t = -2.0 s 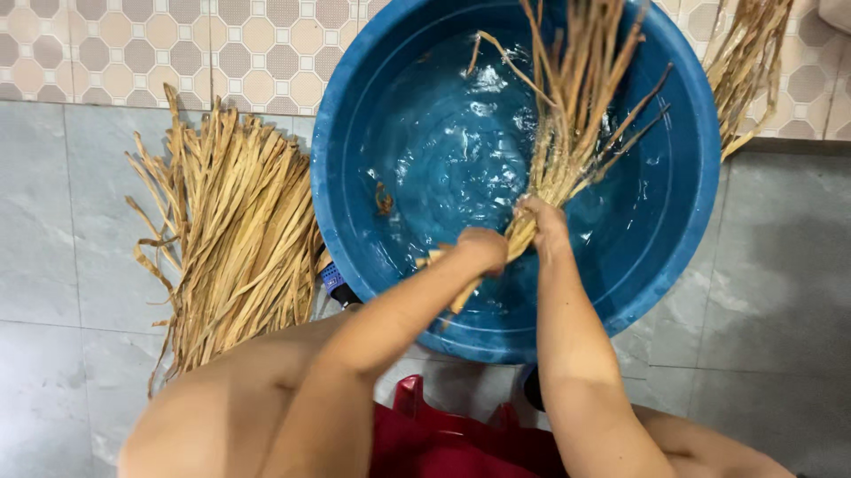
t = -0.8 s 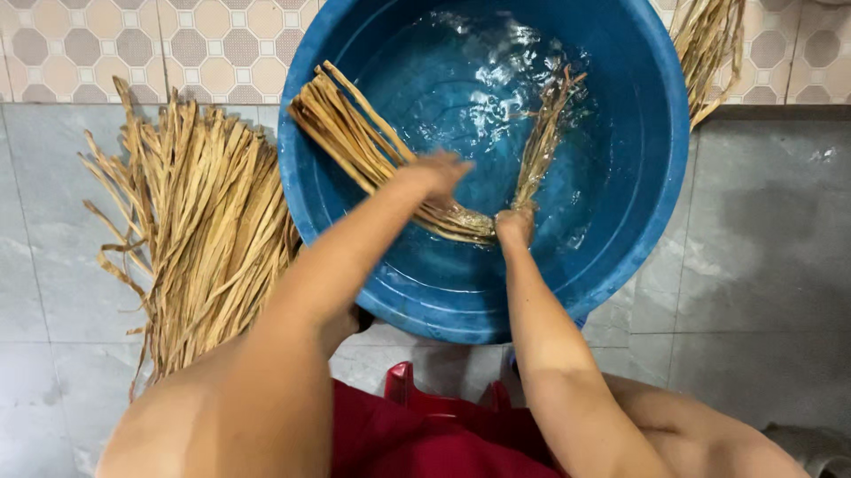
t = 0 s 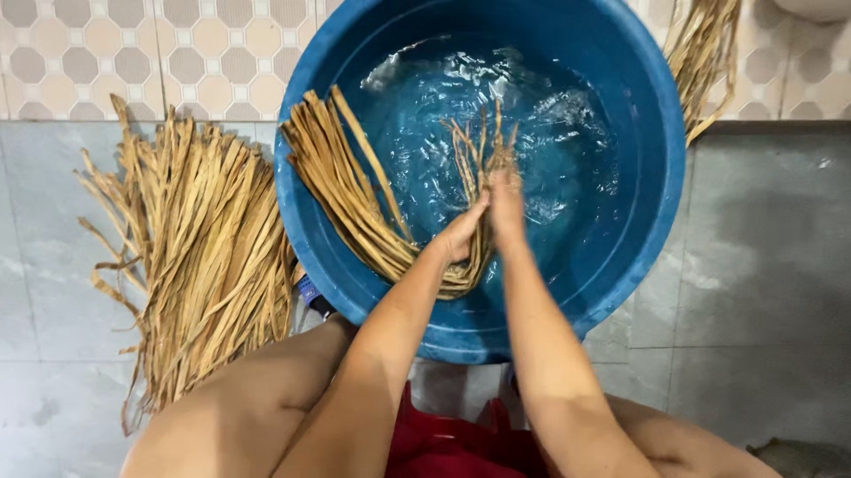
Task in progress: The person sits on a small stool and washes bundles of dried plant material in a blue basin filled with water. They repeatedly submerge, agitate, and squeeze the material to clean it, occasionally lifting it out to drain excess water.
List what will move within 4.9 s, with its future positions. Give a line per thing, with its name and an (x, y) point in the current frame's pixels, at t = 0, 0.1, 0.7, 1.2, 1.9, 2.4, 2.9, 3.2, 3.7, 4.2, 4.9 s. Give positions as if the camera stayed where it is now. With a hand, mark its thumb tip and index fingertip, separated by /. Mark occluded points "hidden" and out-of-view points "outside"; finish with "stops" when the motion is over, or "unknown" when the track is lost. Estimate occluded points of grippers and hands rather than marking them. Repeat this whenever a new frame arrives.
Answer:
bundle of dried plant stalks: (406, 266) (399, 258) (392, 248) (408, 264) (408, 261) (468, 274) (468, 280) (446, 287) (476, 271) stops
left hand: (484, 194)/(497, 204) (473, 180)/(492, 187) (457, 151)/(482, 156) (477, 183)/(492, 188) (459, 150)/(493, 159) (453, 269)/(459, 239) (453, 258)/(456, 222) (404, 232)/(380, 205) (399, 226)/(376, 228) (409, 200)/(413, 197) (423, 205)/(430, 203)
right hand: (495, 172)/(504, 163) (465, 178)/(487, 161) (466, 173)/(474, 151) (516, 174)/(514, 157) (476, 173)/(479, 158) (561, 180)/(597, 172) (465, 230)/(470, 215) (444, 288)/(453, 263) (473, 251)/(481, 245) (465, 278)/(481, 279) (451, 206)/(449, 203)

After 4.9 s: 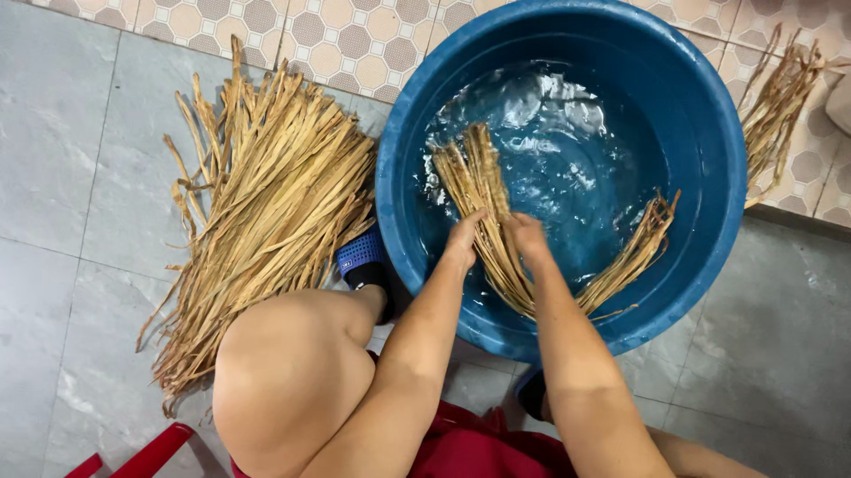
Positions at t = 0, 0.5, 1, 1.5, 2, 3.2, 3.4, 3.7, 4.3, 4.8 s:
bundle of dried plant stalks: (512, 281) (526, 291) (525, 291) (522, 288) (505, 282) (488, 250) (503, 257) (486, 271) (496, 281) (494, 282)
left hand: (483, 209)/(488, 210) (466, 197)/(490, 190) (475, 188)/(494, 195) (484, 198)/(497, 202) (472, 190)/(503, 196) (487, 205)/(520, 217) (496, 212)/(524, 226) (501, 212)/(509, 220) (516, 262)/(513, 264) (495, 186)/(505, 201)
right hand: (508, 216)/(505, 214) (470, 210)/(486, 189) (487, 212)/(493, 194) (527, 208)/(526, 206) (496, 199)/(505, 187) (483, 231)/(489, 215) (516, 229)/(520, 220) (490, 231)/(495, 216) (508, 208)/(515, 199) (504, 227)/(506, 212)

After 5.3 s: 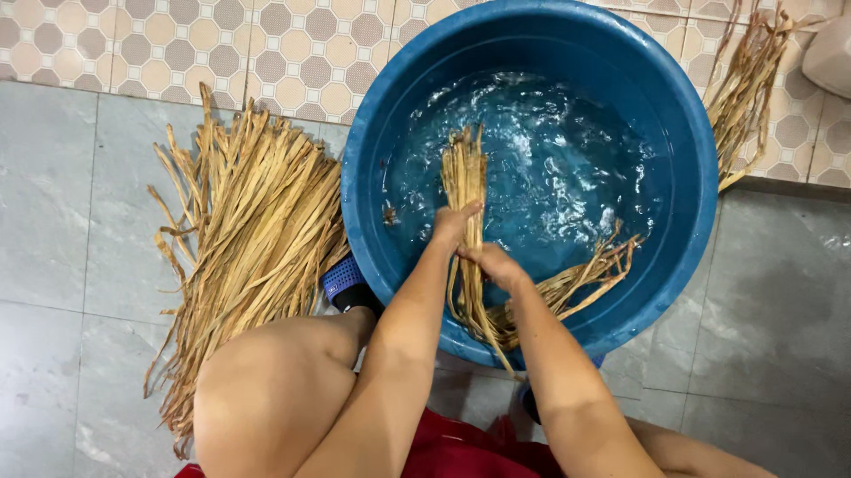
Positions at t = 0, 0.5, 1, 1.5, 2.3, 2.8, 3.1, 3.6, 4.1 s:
bundle of dried plant stalks: (471, 295) (467, 292) (474, 292) (493, 293) (483, 296) (488, 165) (481, 192) (467, 237) (490, 226)
left hand: (478, 203)/(474, 206) (490, 189)/(484, 177) (519, 198)/(524, 195) (481, 191)/(507, 194) (484, 180)/(482, 181) (411, 59)/(424, 63) (441, 92)/(437, 97) (432, 192)/(412, 178) (431, 152)/(423, 149)
right hand: (459, 250)/(456, 249) (481, 220)/(471, 220) (558, 136)/(548, 123) (499, 167)/(511, 146) (507, 178)/(507, 151) (455, 216)/(475, 183) (515, 195)/(530, 168) (486, 267)/(500, 235) (534, 207)/(530, 213)

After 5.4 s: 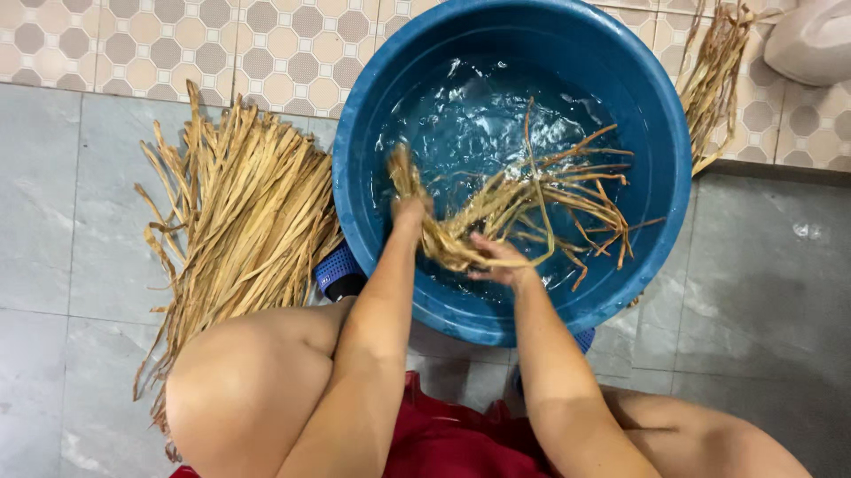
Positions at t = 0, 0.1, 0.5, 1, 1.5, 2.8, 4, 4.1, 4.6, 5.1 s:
bundle of dried plant stalks: (472, 232) (469, 223) (490, 173) (499, 185) (495, 166) (586, 142) (652, 136) (654, 128) (848, 50) hidden
left hand: (427, 193)/(422, 190) (429, 170)/(423, 165) (470, 118)/(457, 99) (498, 169)/(480, 122) (472, 119)/(461, 103) (452, 230)/(447, 214) (637, 127)/(652, 107) (622, 109)/(633, 90) (436, 114)/(430, 109) (467, 222)/(457, 204)
right hand: (475, 240)/(469, 238) (485, 243)/(481, 236) (514, 213)/(500, 211) (527, 126)/(531, 89) (535, 153)/(502, 175) (597, 186)/(606, 157) (689, 157)/(663, 96) (693, 156)/(669, 93) outside unknown

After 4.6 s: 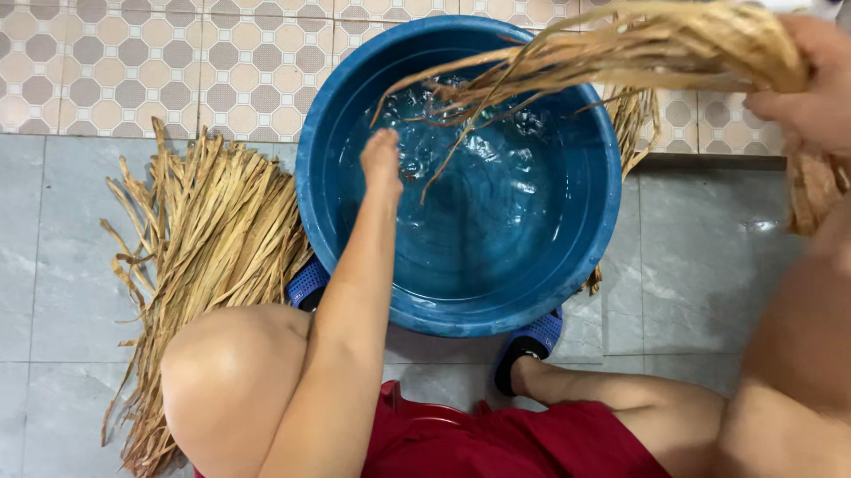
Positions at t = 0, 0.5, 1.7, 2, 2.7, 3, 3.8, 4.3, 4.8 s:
bundle of dried plant stalks: (705, 42) hidden (624, 178) (625, 149) stops
bundle of dried plant stalks: hidden hidden hidden hidden hidden hidden (197, 312) (170, 310) (94, 306)
left hand: (392, 132)/(387, 128) (433, 231)/(422, 216) (442, 240)/(441, 228) (451, 220)/(454, 209) (273, 160)/(268, 134) (209, 278)/(195, 271) (212, 327)/(196, 328) (176, 334)/(171, 323) (104, 333)/(90, 326)

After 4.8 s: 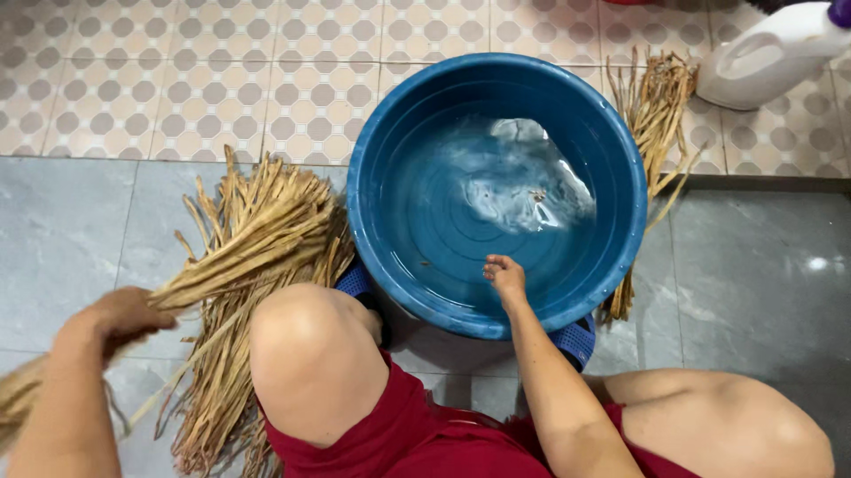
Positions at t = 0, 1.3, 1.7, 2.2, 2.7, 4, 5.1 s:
bundle of dried plant stalks: (166, 300) (483, 219) (484, 231) (481, 260) (463, 302) (461, 288) (463, 288)
left hand: (173, 324)/(161, 319) (464, 237)/(472, 221) (442, 234)/(453, 224) (452, 259)/(453, 244) (488, 262)/(482, 249) (502, 233)/(496, 231) (504, 249)/(508, 249)
right hand: (488, 266)/(486, 258) (546, 211)/(514, 195) (568, 203)/(564, 199) (533, 226)/(543, 228) (515, 262)/(528, 260) (520, 220)/(515, 232) (576, 202)/(554, 205)

